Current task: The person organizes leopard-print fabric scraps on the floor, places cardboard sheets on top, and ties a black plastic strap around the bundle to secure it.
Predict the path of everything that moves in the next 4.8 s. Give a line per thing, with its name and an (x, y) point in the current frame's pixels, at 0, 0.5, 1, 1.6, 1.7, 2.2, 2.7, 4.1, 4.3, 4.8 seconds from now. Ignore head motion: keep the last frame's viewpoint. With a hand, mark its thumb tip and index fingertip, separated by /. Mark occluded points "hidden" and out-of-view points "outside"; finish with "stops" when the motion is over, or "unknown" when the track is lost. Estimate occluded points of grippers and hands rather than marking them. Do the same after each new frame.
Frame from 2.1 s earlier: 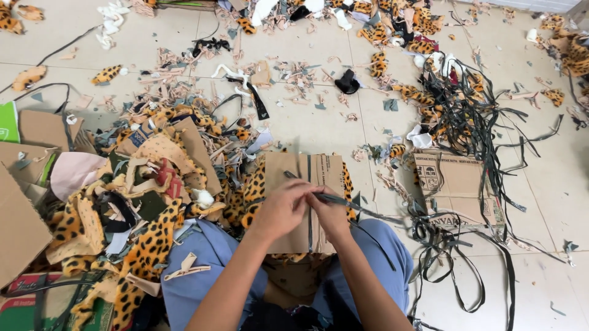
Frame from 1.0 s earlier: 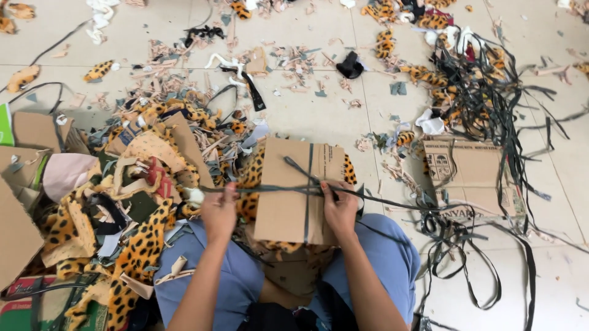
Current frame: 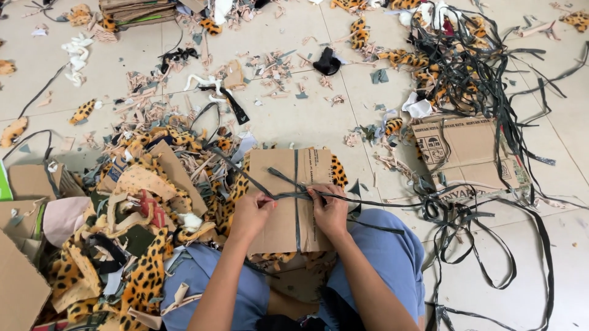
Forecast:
black plastic strap: (302, 195) (302, 185) (303, 193) (298, 192) (297, 191) (287, 190) (291, 193) (293, 199) stops
left hand: (274, 201)/(273, 204) (286, 163)/(287, 176) (270, 187)/(276, 192) (285, 192)/(288, 191) (285, 189)/(287, 188) (279, 185)/(285, 186) (298, 189)/(296, 183) (294, 211)/(289, 210) (295, 209)/(290, 214) (298, 216)/(294, 223)
right hand: (311, 187)/(309, 189) (309, 187)/(308, 188) (324, 184)/(322, 182) (304, 190)/(311, 188) (301, 191)/(308, 193) (285, 193)/(289, 204) (288, 203)/(292, 199) (294, 198)/(294, 206) (294, 200)/(295, 206) (293, 193)/(300, 200)

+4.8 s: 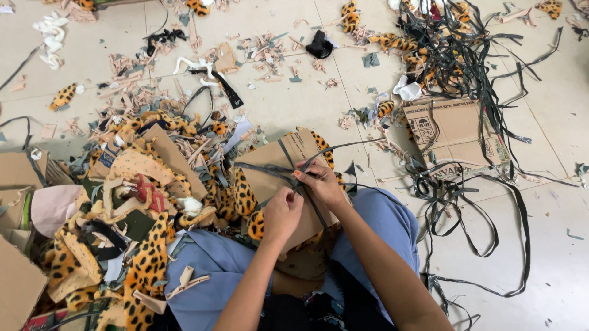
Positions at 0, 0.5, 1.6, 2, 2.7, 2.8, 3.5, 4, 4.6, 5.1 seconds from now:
left hand: (299, 195)/(295, 202) (297, 197)/(293, 200) (263, 202)/(260, 203) (264, 163)/(264, 161) (287, 175)/(282, 179) (285, 174)/(281, 180) (295, 178)/(283, 159) (287, 184)/(277, 161) (257, 177)/(224, 177) (262, 179)/(237, 196)
right hand: (293, 173)/(300, 179) (301, 161)/(308, 164) (305, 180)/(312, 174) (307, 190)/(308, 185) (316, 173)/(315, 170) (316, 171)/(316, 169) (282, 163)/(285, 144) (288, 177)/(285, 156) (313, 137)/(332, 122) (300, 157)/(325, 164)

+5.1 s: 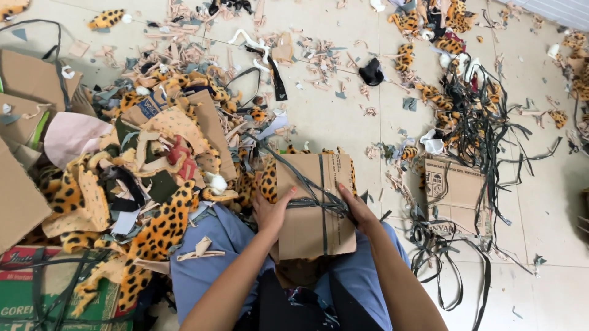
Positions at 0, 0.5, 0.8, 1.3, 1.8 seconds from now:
left hand: (297, 187)/(257, 191) (293, 191)/(255, 191) (289, 193)/(256, 179) (297, 207)/(294, 208) (313, 182)/(322, 196)
right hand: (337, 179)/(347, 190) (333, 187)/(351, 193) (342, 186)/(366, 182) (317, 209)/(323, 195) (321, 209)/(321, 197)

